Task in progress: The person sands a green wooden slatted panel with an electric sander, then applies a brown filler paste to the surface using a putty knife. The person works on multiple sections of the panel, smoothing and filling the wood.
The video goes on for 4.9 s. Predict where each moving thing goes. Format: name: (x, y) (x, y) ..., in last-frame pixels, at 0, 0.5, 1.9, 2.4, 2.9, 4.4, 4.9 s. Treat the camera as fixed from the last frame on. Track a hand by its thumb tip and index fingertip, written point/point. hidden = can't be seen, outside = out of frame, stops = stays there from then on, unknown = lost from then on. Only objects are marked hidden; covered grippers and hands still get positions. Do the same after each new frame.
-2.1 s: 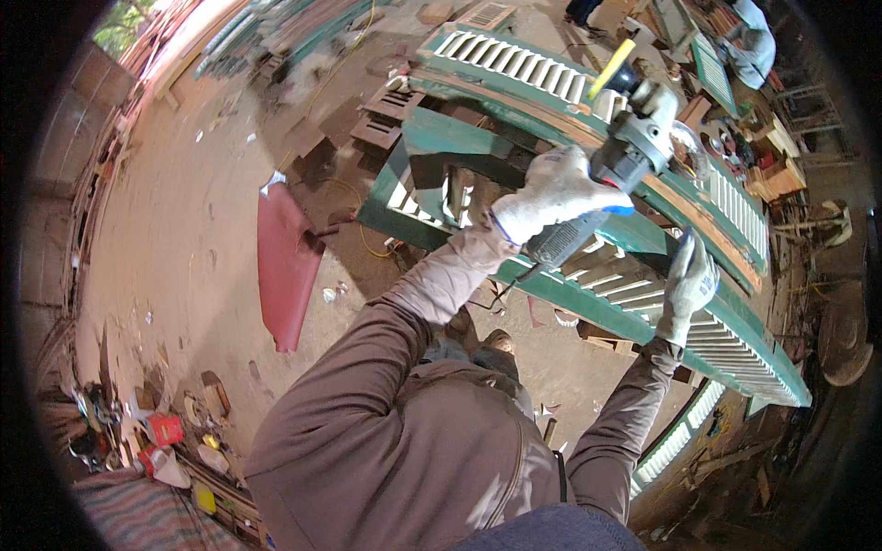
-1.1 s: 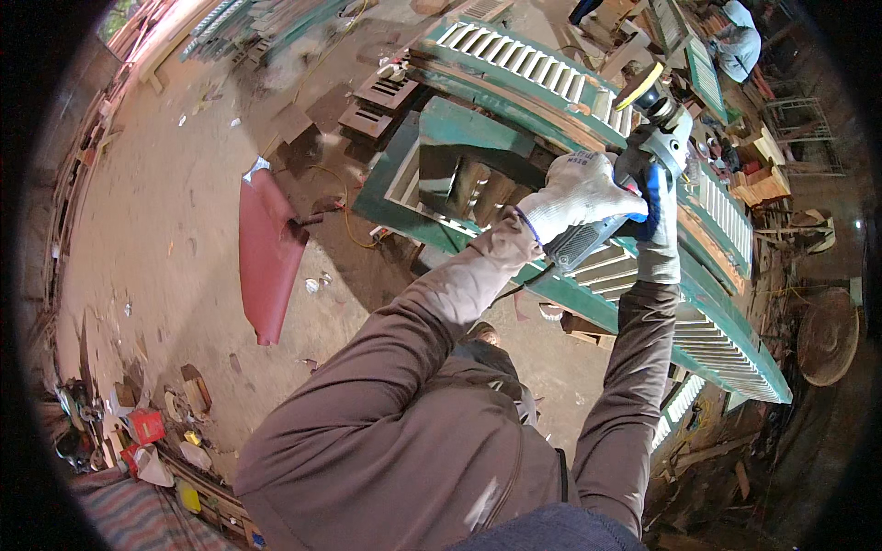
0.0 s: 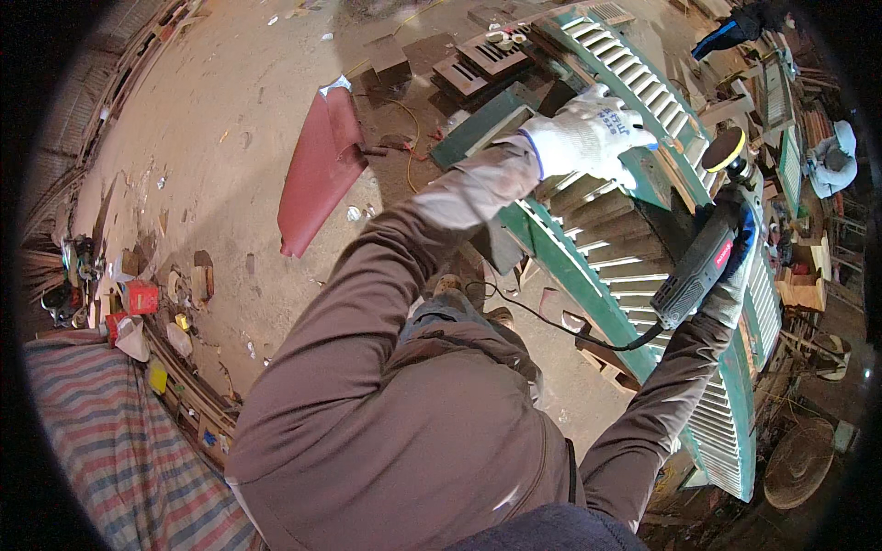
electric sander with yellow disc: (710, 248) (704, 252) (702, 232) (701, 224) (687, 178) (714, 187) (731, 403)
green slatted wooden panel: (634, 262) (641, 262) (691, 339) (691, 339) (692, 328) (673, 313) (684, 322)
left hand: (628, 183)/(649, 140) (626, 176)/(651, 143) (610, 160)/(642, 135) (612, 154)/(627, 125) (667, 179)/(657, 132) (644, 185)/(645, 143) (612, 187)/(631, 129)
right hand: (738, 214)/(731, 200) (740, 210)/(728, 195) (734, 198)/(727, 181) (730, 193)/(722, 178) (724, 147)/(721, 142) (751, 146)/(754, 151) (743, 357)/(771, 347)

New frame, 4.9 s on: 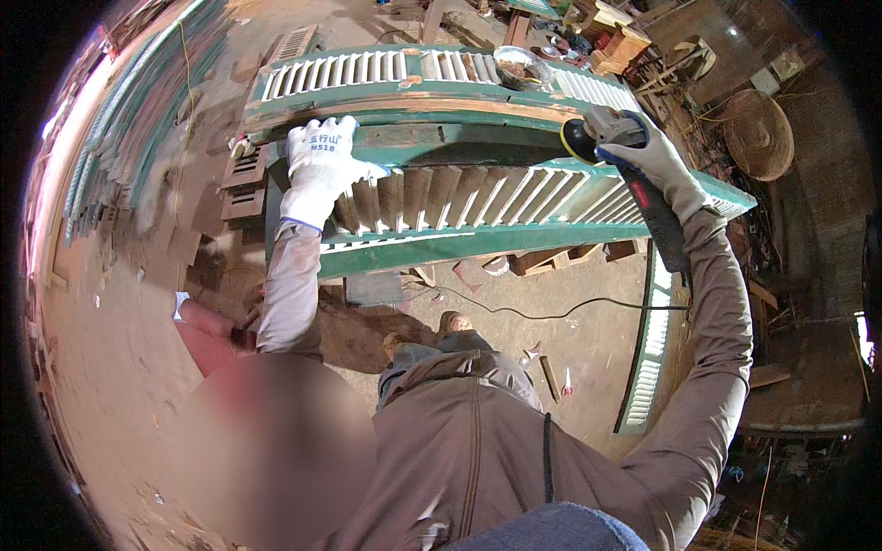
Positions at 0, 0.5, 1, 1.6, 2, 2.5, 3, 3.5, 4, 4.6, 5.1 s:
electric sander with yellow disc: (637, 182) (564, 159) (645, 190) (685, 186) (608, 160) (685, 196) (666, 179) (583, 149) (428, 126) (399, 132) (390, 136)
green slatted wooden panel: (531, 186) (526, 189) (570, 189) (574, 190) (563, 188) (569, 188) (525, 190) (476, 189) (419, 182) (413, 189) (405, 190)
left hand: (377, 177)/(347, 126) (360, 173)/(343, 129) (363, 177)/(336, 127) (356, 178)/(331, 130) (351, 177)/(330, 129) (357, 178)/(335, 130) (343, 175)/(319, 127) (348, 171)/(323, 136) (339, 171)/(318, 140) stops
right hand: (602, 148)/(617, 114) (516, 135)/(533, 91) (613, 161)/(622, 128) (660, 153)/(663, 143) (569, 137)/(577, 102) (664, 163)/(667, 145) (641, 153)/(642, 136) (544, 126)/(550, 107) (362, 117)/(385, 73) (330, 130)/(357, 80) (328, 134)/(355, 86)

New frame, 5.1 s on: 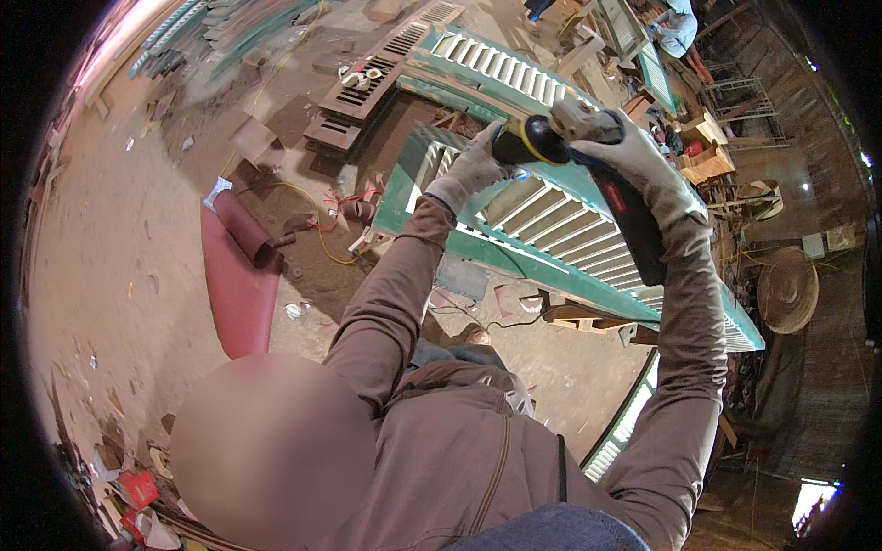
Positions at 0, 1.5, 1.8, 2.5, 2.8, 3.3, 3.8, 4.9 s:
electric sander with yellow disc: (606, 179) (646, 463) (680, 445) (749, 356) (746, 331) (751, 346) (755, 340) (764, 358)
green slatted wooden panel: (572, 218) (634, 255) (637, 255) (697, 291) (697, 296) (690, 298) (684, 295) (673, 290)
left hand: (522, 172)/(518, 131) (537, 105)/(507, 89) (548, 123)/(547, 113) (692, 288)/(696, 255) (690, 288)/(694, 263) (680, 278)/(694, 251) (676, 270)/(686, 248) (666, 272)/(678, 247)
right hand: (573, 147)/(589, 118) (659, 447)/(666, 445) (691, 430)/(700, 425) (750, 334)/(757, 325) (744, 316)/(750, 298) (751, 326)/(755, 315) (754, 322)/(760, 311) (771, 336)/(771, 335)

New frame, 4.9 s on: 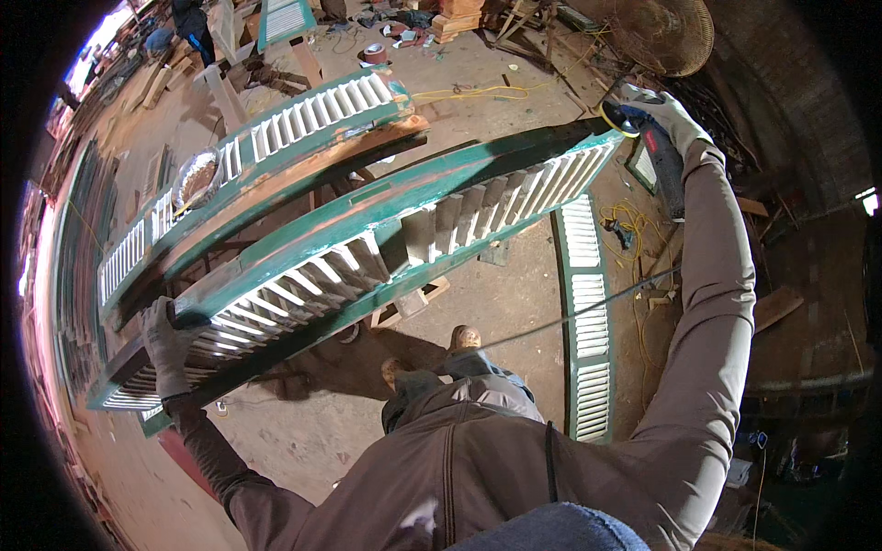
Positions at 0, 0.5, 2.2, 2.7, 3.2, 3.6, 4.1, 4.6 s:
electric sander with yellow disc: (657, 145) (654, 142) (645, 164) (597, 376) (583, 395) (580, 377) (582, 337) (491, 232)
green slatted wooden panel: (310, 269) (323, 274) (317, 268) (324, 260) (273, 288) (245, 309) (244, 308) (245, 300)
left hand: (202, 328)/(171, 307) (196, 327)/(170, 307) (197, 322)/(171, 306) (196, 313)/(174, 307) (211, 312)/(174, 285) (214, 306)/(178, 279) (202, 304)/(170, 281) (197, 296)/(177, 283)
right hand: (625, 98)/(634, 94) (620, 101)/(625, 104) (617, 119)/(627, 118) (621, 343)/(605, 342) (615, 350)/(595, 344) (606, 359)/(581, 345) (613, 312)/(568, 297) (510, 197)/(445, 192)

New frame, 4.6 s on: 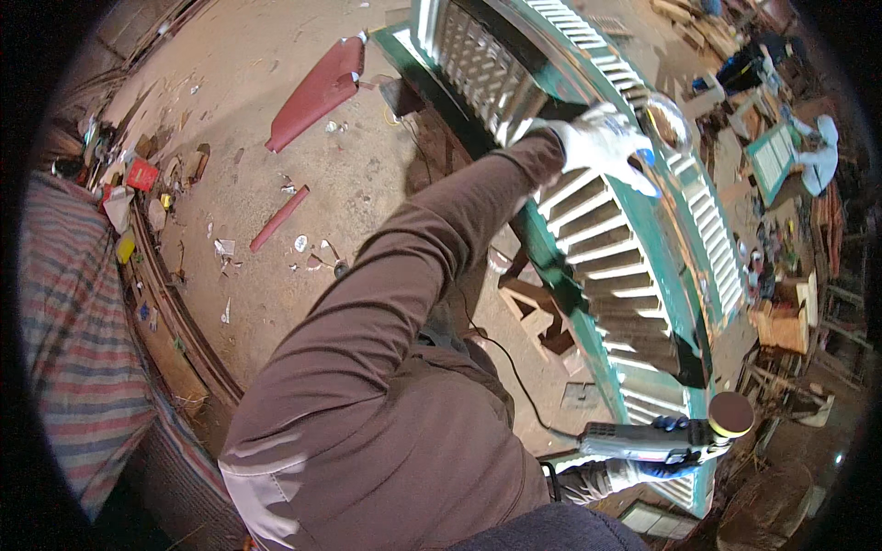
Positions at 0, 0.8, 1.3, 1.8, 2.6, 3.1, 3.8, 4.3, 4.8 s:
electric sander with yellow disc: (655, 441) (721, 171) (673, 85) outside (408, 44) (398, 33) stops
green slatted wooden panel: (606, 220) (554, 123) (536, 110) (529, 120) (533, 124) (540, 93) (541, 106) (531, 78) (510, 68)
bowl of brown filler paste: (666, 127) (666, 127) (666, 127) (666, 127) (666, 127) (666, 127) (661, 125) (561, 106) outside
yellow-handled putty knife: hidden hidden hidden hidden hidden (637, 27) (650, 118) (565, 71) (566, 9)
left hand: (643, 194)/(639, 154) (652, 193)/(642, 172) (622, 124)/(615, 123) (375, 19)/(362, 13) (402, 65)/(388, 54) (524, 26)/(528, 14) (529, 42)/(529, 37) (542, 36)/(541, 29) outside
right hand: (697, 468)/(702, 425) (772, 203)/(754, 171) (622, 215)/(656, 212) (636, 254)/(661, 250) (627, 244)/(651, 243) (607, 153)/(625, 191) (649, 145)/(652, 133) (568, 110)/(565, 92) (573, 41)/(561, 15)

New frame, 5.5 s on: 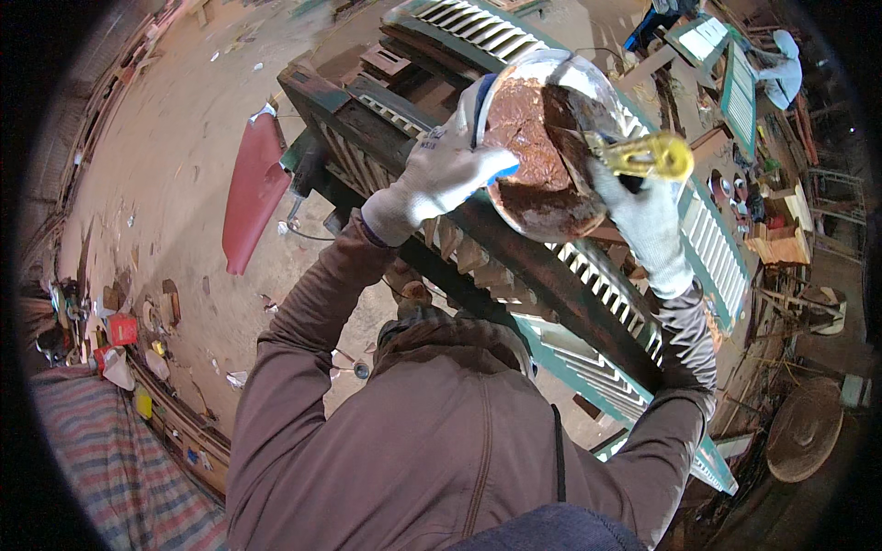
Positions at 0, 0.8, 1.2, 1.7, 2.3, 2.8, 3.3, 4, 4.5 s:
green slatted wooden panel: (517, 262) (517, 262) (517, 262) (517, 262) (462, 202) (470, 198) (458, 195) stops
bowl of brown filler paste: (551, 146) (553, 161) (546, 163) (551, 153) (579, 134) (596, 123) (591, 162) (580, 218) (588, 219)
yellow-handled putty knife: (606, 152) (609, 153) (599, 169) (576, 183) (431, 37) (378, 96) (421, 11) (409, 21) (426, 16)
left hand: (507, 162)/(504, 99) (505, 192)/(502, 144) (512, 215)/(481, 99) (519, 207)/(497, 93) (571, 189)/(570, 163) (577, 217)/(565, 191) (577, 210)/(542, 182) (577, 188)/(548, 119) (573, 210)/(542, 125)
right hand: (592, 167)/(604, 149) (607, 161)/(620, 144) (574, 193)/(585, 163) (568, 211)/(582, 193) (369, 76)/(343, 57) (343, 95)/(324, 81) (374, 46)/(365, 34) (384, 45)/(385, 47) (392, 35)/(382, 28)

